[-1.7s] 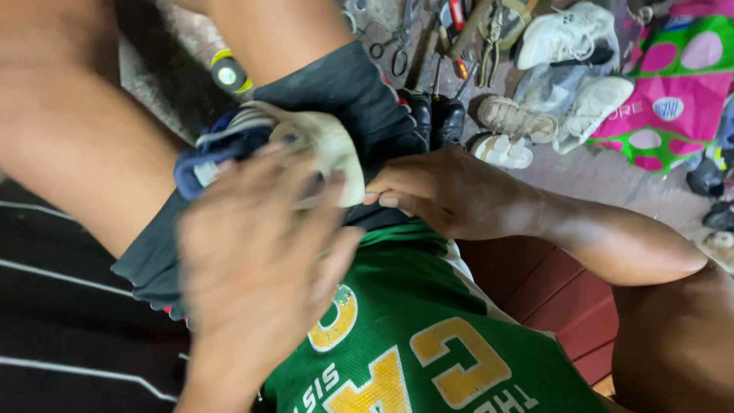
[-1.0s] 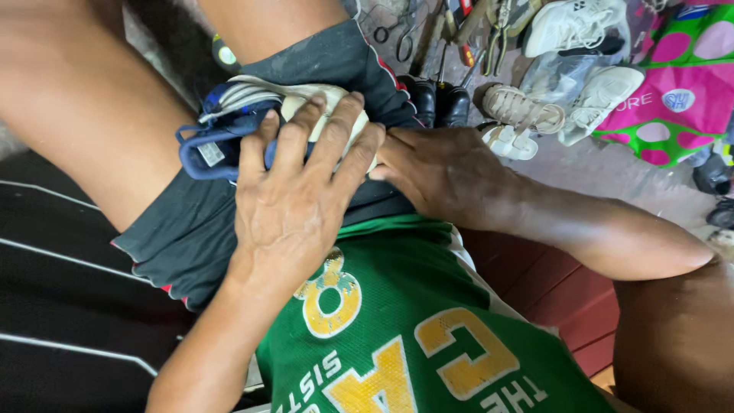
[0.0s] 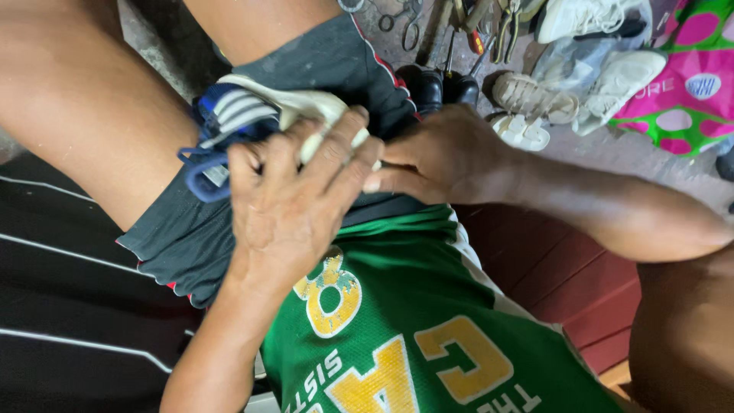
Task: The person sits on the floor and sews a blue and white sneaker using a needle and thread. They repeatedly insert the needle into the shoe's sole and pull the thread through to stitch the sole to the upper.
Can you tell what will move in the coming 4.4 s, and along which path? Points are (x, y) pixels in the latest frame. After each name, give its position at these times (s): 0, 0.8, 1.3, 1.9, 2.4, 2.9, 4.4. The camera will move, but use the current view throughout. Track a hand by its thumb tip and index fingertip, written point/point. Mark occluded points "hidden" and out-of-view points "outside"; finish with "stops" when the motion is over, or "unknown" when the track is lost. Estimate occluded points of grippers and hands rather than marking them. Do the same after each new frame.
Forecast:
blue and white sneaker: (273, 132) (258, 129) (228, 164) stops
wooden-handled stitching needle (awl): hidden (435, 147) (386, 199) (386, 190) (385, 184) (393, 172) hidden
left hand: (352, 171)/(366, 135) (344, 187)/(342, 142) (341, 241)/(323, 198) (219, 209)/(208, 198) (328, 227)/(318, 216) (331, 226)/(331, 212) (361, 244)/(319, 174)
right hand: (378, 185)/(393, 165) (414, 169)/(451, 146) (389, 207)/(411, 190) (356, 201)/(346, 176) (363, 219)/(360, 225) (363, 192)/(361, 200) (484, 66)/(487, 70)

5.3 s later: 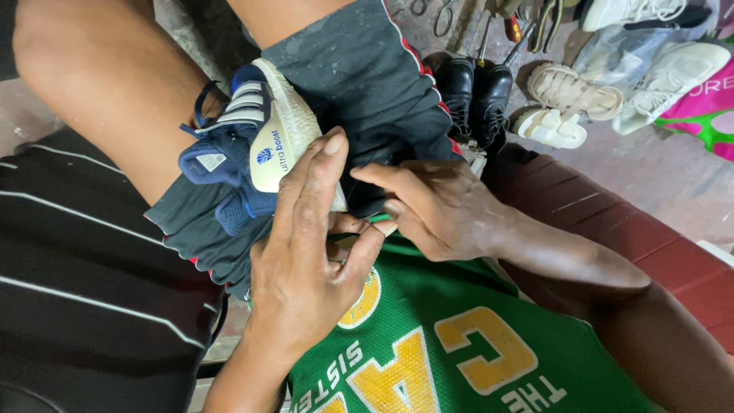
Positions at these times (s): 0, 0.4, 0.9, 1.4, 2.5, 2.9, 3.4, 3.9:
blue and white sneaker: (255, 147) (255, 147) (277, 124) (305, 116) (276, 133) (278, 128) (274, 138) (280, 136)
wooden-handled stitching needle (awl): hidden (408, 188) (382, 135) hidden (391, 143) (394, 140) (395, 141) (392, 159)
dark sewing thread: hidden hidden hidden hidden hidden (154, 142) (134, 167) (130, 156)
left hand: (381, 224)/(329, 141) (211, 212)/(212, 204) (280, 168)/(267, 174) (209, 173)/(234, 185) (261, 184)/(217, 204) (118, 194)/(112, 219) (286, 184)/(288, 174) (306, 189)/(303, 172)
right hand: (392, 206)/(365, 167) (383, 230)/(360, 141) (344, 180)/(320, 79) (389, 156)/(375, 58) (353, 183)/(329, 92) (358, 177)/(340, 86) (362, 178)/(343, 86) (358, 190)/(331, 105)

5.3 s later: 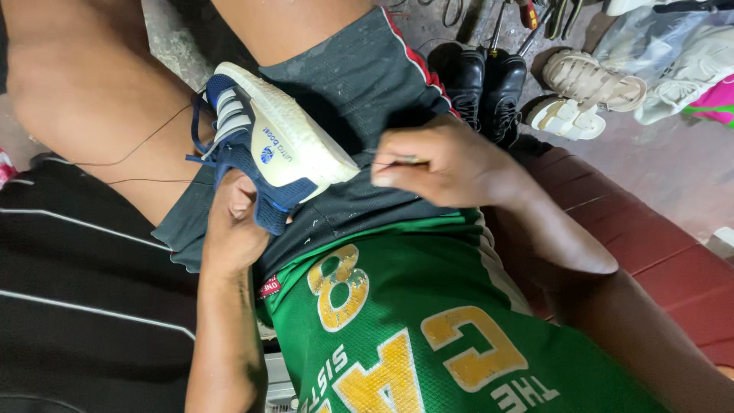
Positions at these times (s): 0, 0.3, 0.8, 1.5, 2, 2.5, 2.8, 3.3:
blue and white sneaker: (270, 143) (267, 146) (271, 143) (277, 155) (200, 162) (220, 169) (220, 167) (221, 160)
wooden-handled stitching needle (awl): (407, 158) (421, 144) (405, 126) (404, 151) (442, 112) (286, 239) (255, 255) (269, 243)
left hand: (287, 188)/(289, 182) (288, 189)/(294, 188) (312, 188)/(306, 174) (322, 256)/(310, 183) (182, 220)/(169, 182) (198, 236)/(195, 194) (199, 234)/(195, 193) (218, 229)/(213, 192)
right hand: (379, 184)/(381, 173) (398, 161)/(406, 164) (395, 145)/(409, 163) (403, 133)/(394, 171) (438, 98)/(402, 82) (317, 238)/(283, 231) (301, 250)/(254, 243) (325, 235)/(270, 228)

